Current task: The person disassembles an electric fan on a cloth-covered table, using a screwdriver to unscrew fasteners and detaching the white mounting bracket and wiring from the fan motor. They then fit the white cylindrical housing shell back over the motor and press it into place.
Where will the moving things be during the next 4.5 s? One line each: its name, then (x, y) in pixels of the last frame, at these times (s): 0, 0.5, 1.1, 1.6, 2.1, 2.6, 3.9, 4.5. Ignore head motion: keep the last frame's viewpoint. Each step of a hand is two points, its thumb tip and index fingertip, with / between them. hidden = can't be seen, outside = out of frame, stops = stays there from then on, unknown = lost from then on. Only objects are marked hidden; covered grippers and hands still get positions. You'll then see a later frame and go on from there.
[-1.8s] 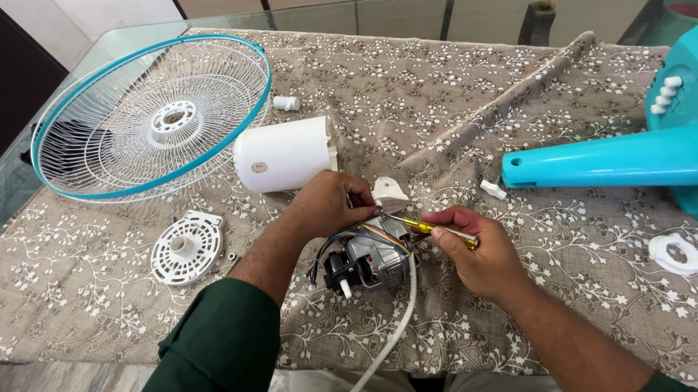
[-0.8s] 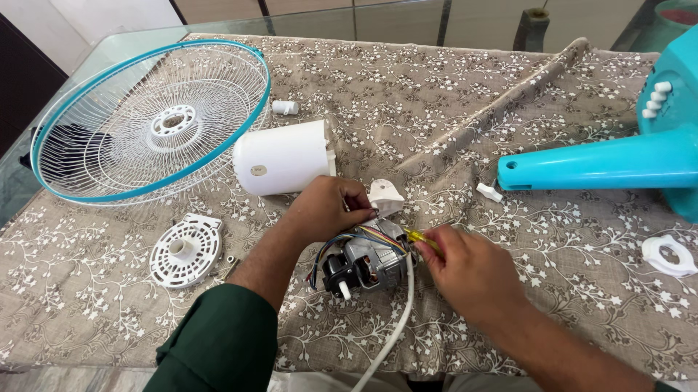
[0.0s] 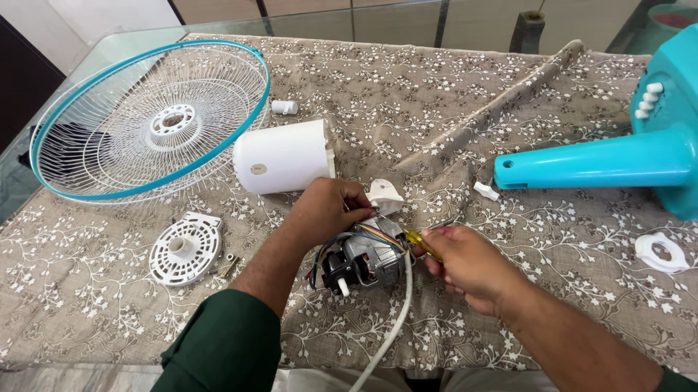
right hand: (426, 234)/(415, 254) (419, 246)/(424, 251) (419, 230)/(421, 250) (423, 240)/(436, 235) (417, 257)/(420, 248) (425, 248)/(425, 241) (419, 248)/(415, 246) (422, 230)/(420, 241)

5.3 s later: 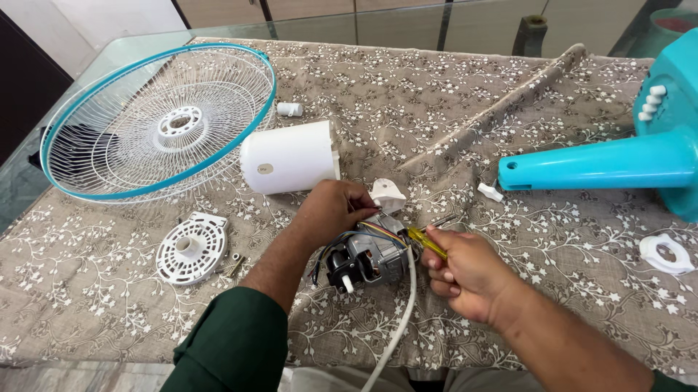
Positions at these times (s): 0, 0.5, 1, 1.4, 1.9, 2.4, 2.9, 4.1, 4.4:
yellow-handled screwdriver: (423, 240) (422, 241) (424, 244) (422, 242) (420, 239) (421, 236) (422, 241) (423, 242) (454, 215)
right hand: (433, 230)/(433, 241) (424, 252)/(433, 254) (437, 237)/(431, 259) (423, 251)/(430, 258) (433, 235)/(428, 261) (426, 249)/(432, 240) (436, 232)/(430, 259) (432, 232)/(431, 253) (471, 217)/(460, 246)

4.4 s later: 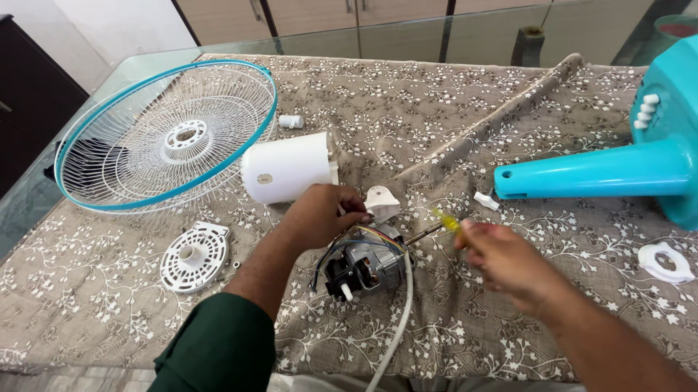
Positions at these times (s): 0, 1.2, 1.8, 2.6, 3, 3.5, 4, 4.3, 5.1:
white mounting bracket: (382, 204) (382, 204) (386, 203) (394, 196) (391, 203) (382, 212) hidden hidden hidden
left hand: (367, 221)/(360, 216) (381, 193)/(388, 186) (392, 209)/(379, 211) (384, 208)/(396, 190) (367, 202)/(380, 191) (357, 204)/(363, 192) (326, 238)/(335, 248) (320, 252)/(323, 269) (359, 255)/(355, 256)
right hand: (468, 226)/(458, 256) (411, 206)/(408, 209) (423, 199)/(422, 197) (427, 217)/(425, 214) (433, 207)/(430, 203) (423, 198)/(426, 191) (349, 227)/(350, 218) (341, 240)/(343, 230) (355, 217)/(358, 211)

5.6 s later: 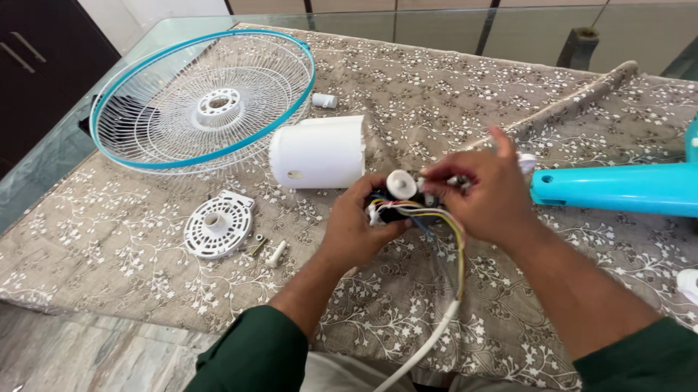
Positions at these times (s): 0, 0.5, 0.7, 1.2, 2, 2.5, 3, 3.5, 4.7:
fan motor with wires: (420, 200) (413, 201) (410, 200) (402, 204) (406, 201) (413, 201) (415, 202) (414, 201) (394, 207)
white mounting bracket: (523, 164) (510, 177) (509, 177) (492, 171) (484, 168) (469, 178) (471, 176) (471, 175) (473, 170)
left hand: (410, 224)/(397, 178) (403, 239)/(398, 182) (404, 234)/(398, 180) (379, 206)/(387, 182) (377, 217)/(378, 208) (375, 216)/(376, 208) (377, 217)/(378, 207) stops
right hand: (423, 188)/(427, 180) (404, 208)/(408, 202) (404, 211)/(405, 202) (400, 209)/(399, 205) (416, 204)/(411, 203) (492, 267)/(490, 248) (490, 263)/(493, 253) (496, 275)/(497, 260) (381, 207)/(387, 200)

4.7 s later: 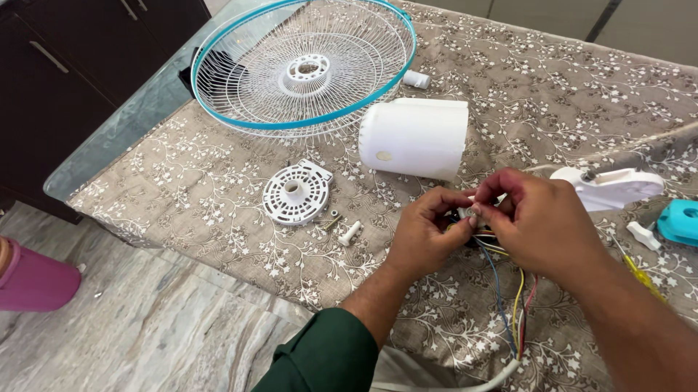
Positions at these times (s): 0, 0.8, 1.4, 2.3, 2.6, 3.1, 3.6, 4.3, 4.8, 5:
fan motor with wires: (491, 212) (496, 218) (494, 213) (490, 212) (491, 213) (499, 203) (504, 199) stops
left hand: (471, 221)/(470, 204) (473, 221)/(466, 204) (460, 217)/(456, 189) (435, 214)/(430, 212) (470, 209)/(466, 203) (469, 211)/(466, 201) (465, 217)/(463, 205) (468, 220)/(469, 200) (467, 214)/(471, 200) (468, 214)/(473, 199)

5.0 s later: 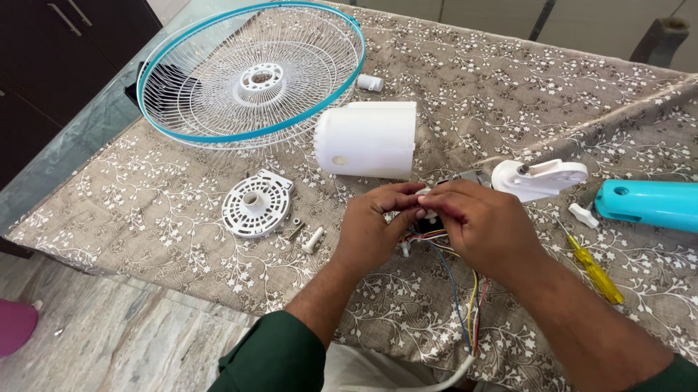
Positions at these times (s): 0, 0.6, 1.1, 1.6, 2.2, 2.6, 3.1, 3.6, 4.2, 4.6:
yellow-handled screwdriver: (591, 266) (591, 266) (591, 266) (591, 266) (591, 266) (592, 255) (568, 248) (452, 168) (454, 155) (439, 160)
fan motor with wires: (453, 194) (453, 192) (453, 192) (454, 193) (458, 199) (460, 200) (460, 201) (445, 211) stops
white mounting bracket: (539, 180) (537, 177) (537, 178) (536, 181) (534, 183) (530, 180) (530, 179) (552, 176) (556, 178) (550, 176)
flat metal link arm: hidden hidden hidden hidden (454, 203) (457, 201) (457, 200) (443, 200) (440, 201) (436, 200)
right hand: (439, 211)/(426, 201) (436, 215)/(431, 202) (432, 213)/(425, 196) (436, 216)/(424, 202) (484, 240)/(486, 228) (580, 273)/(596, 251) (572, 255)/(547, 238) (446, 172)/(450, 148) (439, 171)/(477, 117) (430, 173)/(453, 124)

